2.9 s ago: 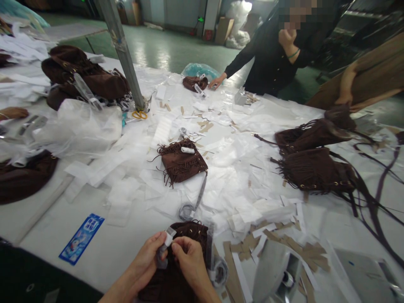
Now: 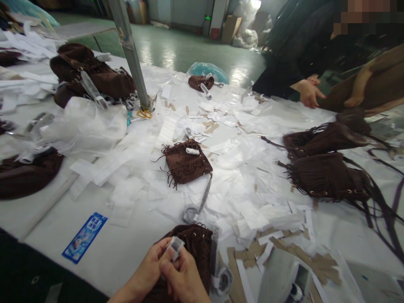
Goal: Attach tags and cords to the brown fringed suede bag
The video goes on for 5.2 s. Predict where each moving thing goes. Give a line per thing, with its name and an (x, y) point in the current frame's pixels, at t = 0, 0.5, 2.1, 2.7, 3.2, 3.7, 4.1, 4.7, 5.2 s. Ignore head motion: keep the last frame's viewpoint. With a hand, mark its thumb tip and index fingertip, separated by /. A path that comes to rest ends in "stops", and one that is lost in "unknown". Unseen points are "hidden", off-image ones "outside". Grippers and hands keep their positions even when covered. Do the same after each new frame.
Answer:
brown fringed suede bag: (189, 261) (189, 261) (189, 261) (177, 267) (176, 267) (175, 271) stops
plastic-wrapped strap end with buckle: (175, 247) (154, 222) (158, 199) (160, 202) (163, 203) (168, 214) (172, 219) (171, 219) (177, 222)
left hand: (174, 245)/(179, 241) (154, 210)/(161, 215) (158, 195)/(161, 198) (161, 195)/(160, 203) (161, 197)/(165, 196) (170, 213)/(169, 216) (175, 220)/(173, 224) (174, 219)/(173, 224) (181, 220)/(178, 226)
right hand: (161, 261)/(161, 247) (218, 245)/(218, 236) outside (198, 248)/(195, 247) (198, 252)/(195, 249) outside outside outside (199, 248)/(195, 249)

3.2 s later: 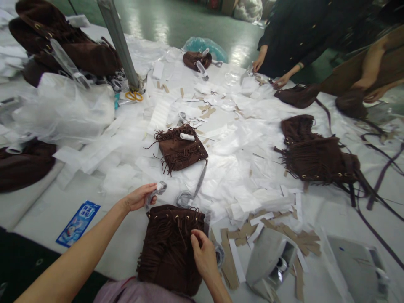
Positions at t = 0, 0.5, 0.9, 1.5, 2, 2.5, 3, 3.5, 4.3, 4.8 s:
plastic-wrapped strap end with buckle: (158, 189) (163, 200) (166, 204) (166, 204) (172, 207) (175, 208) (173, 208) (172, 209) (171, 206) (170, 209)
left hand: (156, 184)/(160, 182) (165, 199)/(165, 202) (170, 205)/(168, 209) (169, 204)/(169, 209) (176, 205)/(173, 211) (177, 208)/(176, 213) (175, 205)/(174, 212) (173, 205)/(172, 211) (172, 209)/(174, 209) (171, 210)/(175, 209)
right hand: (194, 235)/(191, 232) outside outside outside (194, 232)/(190, 233) (178, 210)/(175, 218) (178, 213)/(174, 215) (190, 208)/(188, 205) (172, 212)/(170, 211) (165, 211)/(162, 213)

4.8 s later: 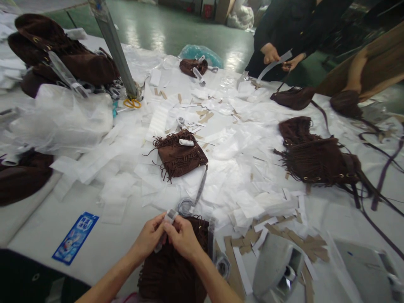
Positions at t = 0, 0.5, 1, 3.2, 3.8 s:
brown fringed suede bag: (174, 265) (174, 257) (176, 260) (176, 254) (173, 254)
plastic-wrapped strap end with buckle: (170, 218) (154, 194) stops
left hand: (171, 219)/(175, 218) (149, 187)/(150, 190) (187, 233)/(180, 241) (183, 219)/(186, 226) (180, 239)/(182, 243)
right hand: (165, 221)/(161, 223) (194, 228)/(192, 241) (182, 251)/(176, 255) (170, 248)/(169, 266) (171, 253)/(172, 272)

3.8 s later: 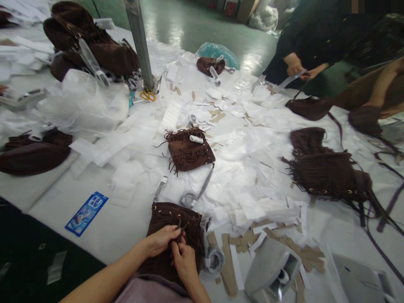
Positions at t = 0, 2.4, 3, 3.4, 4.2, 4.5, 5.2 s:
brown fringed suede bag: (174, 242) (170, 228) (172, 235) (174, 242) stops
white wrapping paper sheet: hidden hidden (211, 199) (208, 261) (184, 242) (184, 242) (181, 237)
left hand: (184, 229)/(184, 233) (186, 238)/(180, 246) (182, 235)/(178, 245) (181, 238)/(181, 250) (178, 232)/(180, 244) (183, 234)/(185, 244) (182, 230)/(179, 242)
right hand: (173, 240)/(172, 258) (179, 189)/(178, 186) (204, 194)/(202, 197) (206, 261)/(205, 262) (182, 243)/(178, 243) (183, 249)/(179, 250) (181, 253)/(178, 236)

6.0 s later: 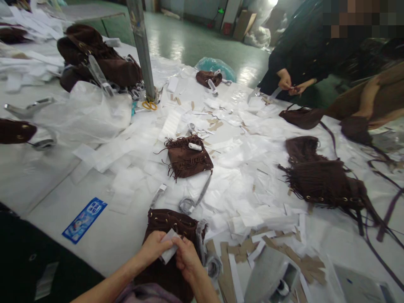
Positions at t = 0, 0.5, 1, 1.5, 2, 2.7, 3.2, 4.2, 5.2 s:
brown fringed suede bag: (172, 250) (170, 249) (170, 248) (171, 250) (169, 255) (169, 254) (170, 258) (169, 252) (171, 254)
left hand: (176, 241)/(171, 247) (172, 240)/(175, 233) (170, 253)/(179, 241) (178, 244)/(175, 252) (174, 252)/(173, 253) (172, 252)/(170, 251) (177, 249)/(177, 251) (175, 244)/(176, 251) (173, 256)/(171, 256)
right hand: (174, 236)/(176, 241) (174, 232)/(175, 241) (181, 231)/(178, 245) (176, 236)/(175, 249) outside outside (210, 293)/(205, 302) (179, 244)/(176, 249) (175, 243)/(171, 252)

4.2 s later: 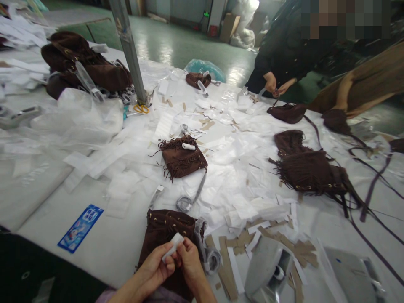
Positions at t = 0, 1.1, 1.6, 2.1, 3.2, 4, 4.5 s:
left hand: (174, 241)/(175, 247) (172, 252)/(171, 252) (173, 252)/(169, 253) (169, 258)/(166, 253) (173, 258)/(168, 252) (175, 256)/(173, 258) (172, 247)/(172, 250)
right hand: (178, 240)/(176, 245) (174, 240)/(171, 249) (175, 246)/(173, 255) outside unknown

